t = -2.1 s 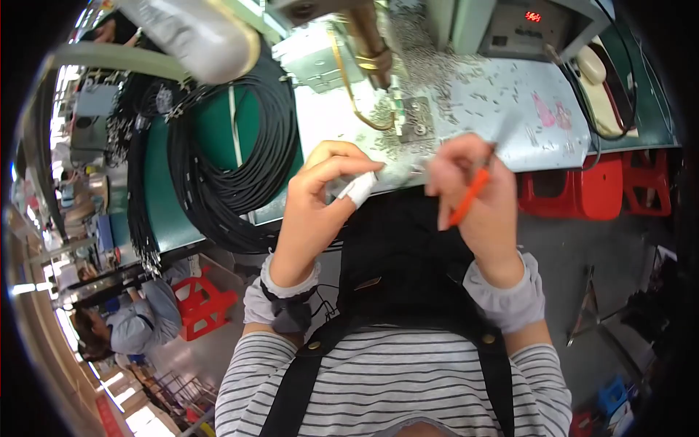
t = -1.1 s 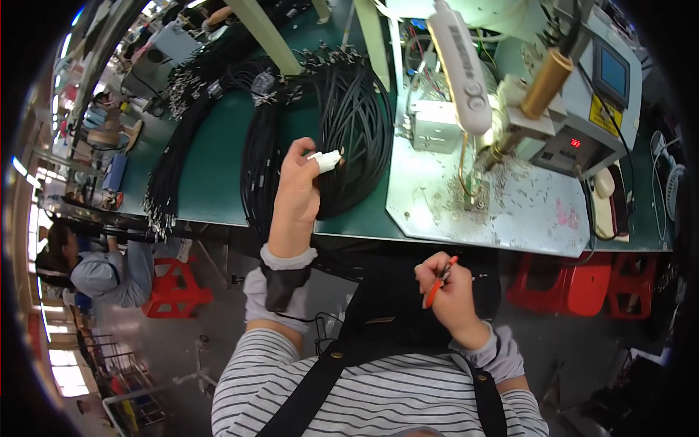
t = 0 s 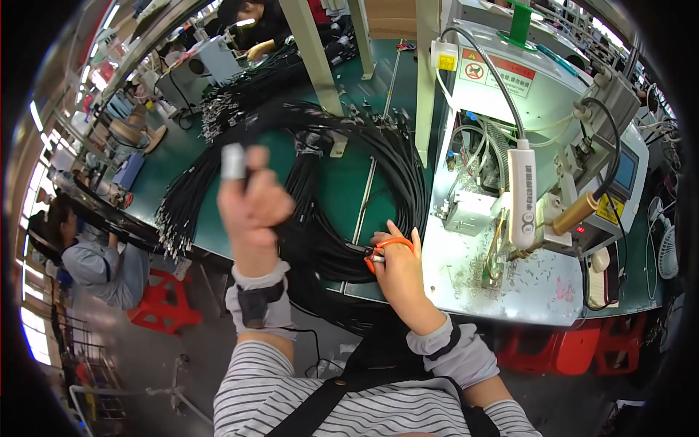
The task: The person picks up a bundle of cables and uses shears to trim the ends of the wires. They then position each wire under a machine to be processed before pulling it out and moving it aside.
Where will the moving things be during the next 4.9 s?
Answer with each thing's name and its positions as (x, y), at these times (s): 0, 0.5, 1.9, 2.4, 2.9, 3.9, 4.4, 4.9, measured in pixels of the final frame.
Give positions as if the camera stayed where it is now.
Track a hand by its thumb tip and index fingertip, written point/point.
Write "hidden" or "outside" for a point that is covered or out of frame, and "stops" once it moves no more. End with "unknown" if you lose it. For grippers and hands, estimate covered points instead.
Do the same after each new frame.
orange-handled shears: (380, 250) (325, 279) (357, 345) (401, 335) (405, 354) (423, 356) (420, 360) (448, 347)
bundle of black cables with metal connectors: (286, 208) (283, 252) (300, 303) (365, 333) (351, 323) (371, 319) (362, 305) (386, 333)
left hand: (232, 155)/(252, 164) (259, 224)/(271, 210) (281, 255)/(290, 236) (383, 311)/(383, 298) (346, 285)/(360, 266) (386, 293)/(390, 277) (371, 272)/(376, 255) (400, 323)/(410, 310)
right hand: (380, 259)/(376, 242) (323, 274)/(315, 251) (341, 352)/(343, 333) (385, 331)/(383, 309) (400, 353)/(388, 338) (408, 346)/(403, 336) (405, 355)/(399, 345) (427, 344)/(431, 341)

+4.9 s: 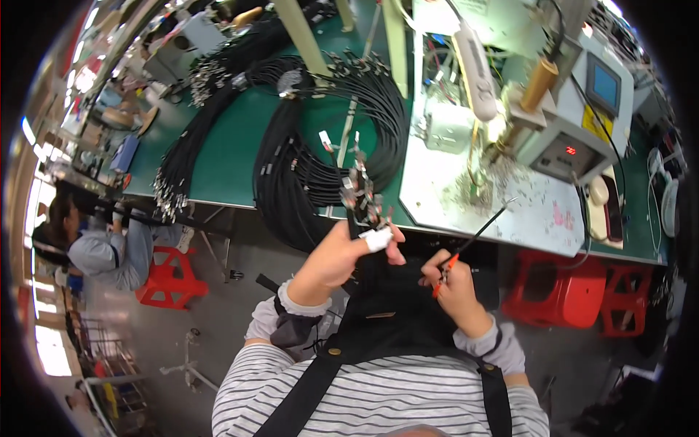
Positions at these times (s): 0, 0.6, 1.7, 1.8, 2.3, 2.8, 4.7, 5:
orange-handled shears: (444, 274) (503, 300) (479, 271) (470, 285) (464, 271) (470, 274) (487, 187) (492, 199)
bundle of black cables with metal connectors: (368, 243) (407, 260) (421, 241) (418, 238) (416, 236) (427, 232) (437, 204) (435, 204)
left hand: (387, 239)/(397, 228) (429, 269)/(437, 255) (442, 245)/(442, 239) (440, 246)/(440, 239) (438, 247)/(438, 234) (447, 241)/(446, 238) (457, 180)/(457, 178) (457, 184)/(460, 183)
right hand: (421, 271)/(426, 269) (467, 294)/(471, 265) (465, 240)/(467, 229) (464, 247)/(465, 237) (455, 244)/(462, 236) (457, 241)/(466, 234) (476, 188)/(474, 188) (478, 196)/(479, 197)

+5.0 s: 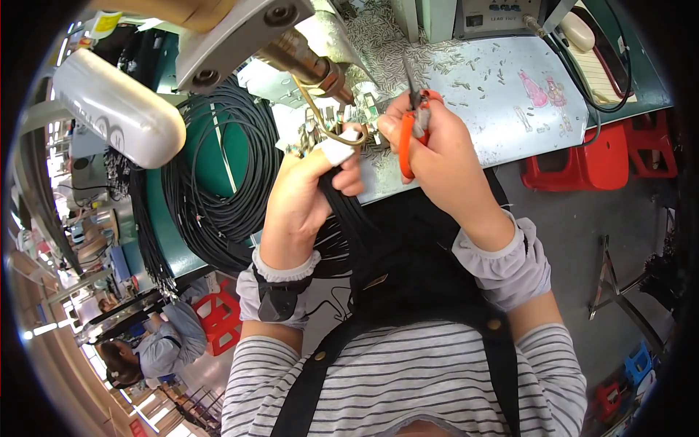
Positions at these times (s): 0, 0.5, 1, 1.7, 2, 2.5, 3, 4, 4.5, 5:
orange-handled shears: (415, 120) (426, 183) (422, 209) (430, 203) (401, 215) (413, 104) (402, 100) (437, 227) (426, 215) (432, 184)
bundle of black cables with metal connectors: (331, 184) (325, 213) (321, 216) (315, 217) (315, 220) (335, 180) (334, 183) (319, 218) (334, 239) (319, 224)
left hand: (345, 138)/(353, 128) (364, 211)/(367, 198) (362, 204)/(351, 182) (364, 207)/(358, 190) (361, 205)/(355, 191) (352, 128)/(352, 120) (347, 127)/(346, 118) (365, 217)/(359, 199) (369, 217)/(360, 194) (364, 212)/(359, 197)
right hand: (390, 129)/(393, 127) (383, 196)/(388, 174) (385, 197)/(382, 185) (386, 203)/(395, 199) (379, 223)/(409, 218) (393, 108)/(401, 115) (381, 114)/(381, 116) (392, 205)/(393, 189) (387, 199)/(392, 192) (378, 190)/(387, 193)

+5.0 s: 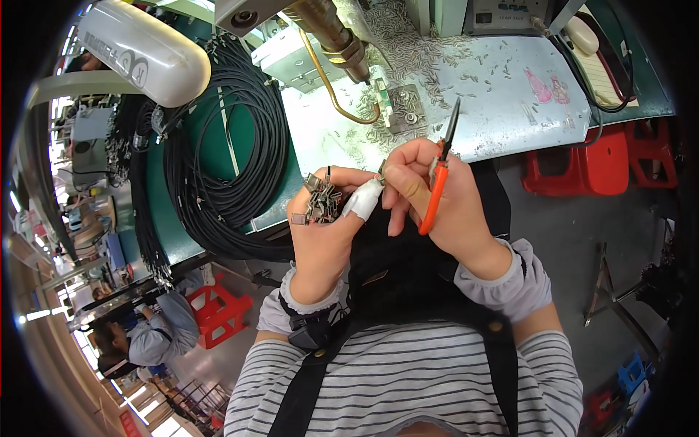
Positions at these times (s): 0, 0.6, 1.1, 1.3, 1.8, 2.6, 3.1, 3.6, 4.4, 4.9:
orange-handled shears: (440, 169) (432, 186) (412, 87) (410, 87) (426, 100) (449, 178) (430, 197) (437, 194) (420, 94) (410, 90)
bundle of black cables with metal connectors: (324, 205) (325, 162) (338, 163) (340, 162) (336, 166) (327, 205) (330, 217) (320, 203) (339, 165) (338, 164)
left hand: (371, 195)/(366, 180) (361, 147)/(359, 137) (356, 106)/(350, 104) (358, 111)/(353, 107) (361, 128)/(364, 117) (377, 206)/(379, 187) (375, 199)/(367, 176) (369, 193)/(361, 175) (365, 110)/(362, 104) (356, 114)/(353, 108)
right hand: (386, 172)/(395, 176) (400, 183)/(424, 191) (388, 94)/(393, 102) (389, 98)/(390, 104) (398, 108)/(407, 111) (392, 192)/(390, 174) (387, 185)/(393, 172) (396, 185)/(408, 182) (400, 95)/(410, 108) (393, 100)/(388, 103)

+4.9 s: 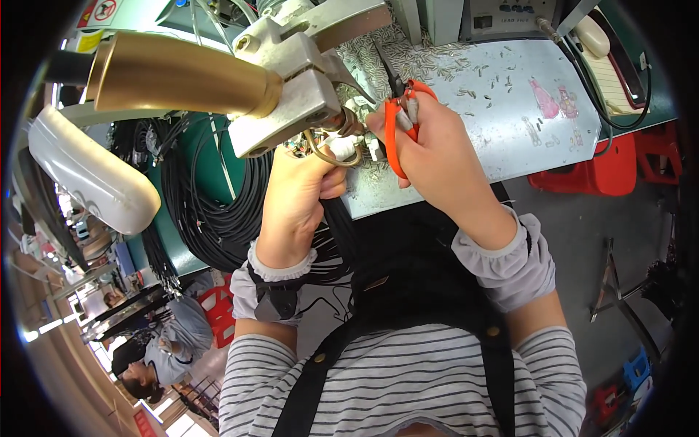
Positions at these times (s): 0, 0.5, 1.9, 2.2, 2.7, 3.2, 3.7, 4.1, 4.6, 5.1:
orange-handled shears: (401, 109) (432, 134) (422, 216) (422, 207) (432, 252) (431, 221) (403, 233) (435, 180) (397, 112) (406, 119)
bundle of black cables with metal connectors: (328, 194) (316, 195) (323, 223) (316, 238) (314, 234) (326, 233) (315, 240) (326, 195) stops
left hand: (343, 141)/(341, 133) (349, 175)/(353, 160) (361, 223)/(362, 214) (358, 227)/(357, 219) (360, 221)/(352, 206) (367, 227)/(359, 209) (367, 230)/(361, 215) (346, 156)/(345, 148) (345, 140)/(341, 134) (348, 150)/(347, 139)
right hand: (382, 123)/(378, 124) (403, 146)/(401, 133) (385, 196)/(388, 229) (382, 218)/(382, 227) (387, 222)/(378, 216) (386, 217)/(386, 209) (377, 244)/(406, 231) (394, 182)/(408, 191) (381, 125)/(383, 129) (385, 124)/(391, 128)

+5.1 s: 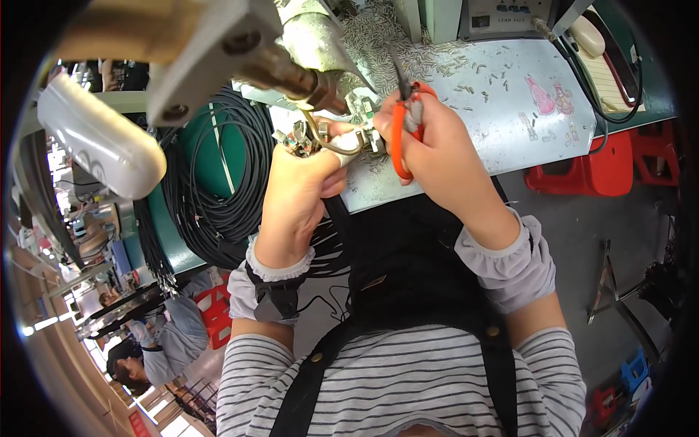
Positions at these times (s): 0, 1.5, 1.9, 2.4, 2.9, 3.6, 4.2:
orange-handled shears: (406, 114) (414, 219) (422, 213) (401, 223) (405, 105) (402, 107) (388, 225)
bundle of black cables with metal connectors: (328, 191) (316, 240) (308, 226) (308, 218) (327, 187) (326, 188) (334, 226)
left hand: (349, 142)/(349, 133) (359, 223)/(351, 203) (361, 225)/(355, 206) (359, 207)/(353, 194) (344, 133)/(343, 123) (349, 133)/(346, 125) (367, 226)/(374, 200)
right hand: (386, 118)/(391, 123) (372, 210)/(375, 203) (377, 210)/(380, 205) (382, 228)/(409, 228) (385, 119)/(390, 126) (382, 119)/(384, 119) (390, 200)/(387, 187)

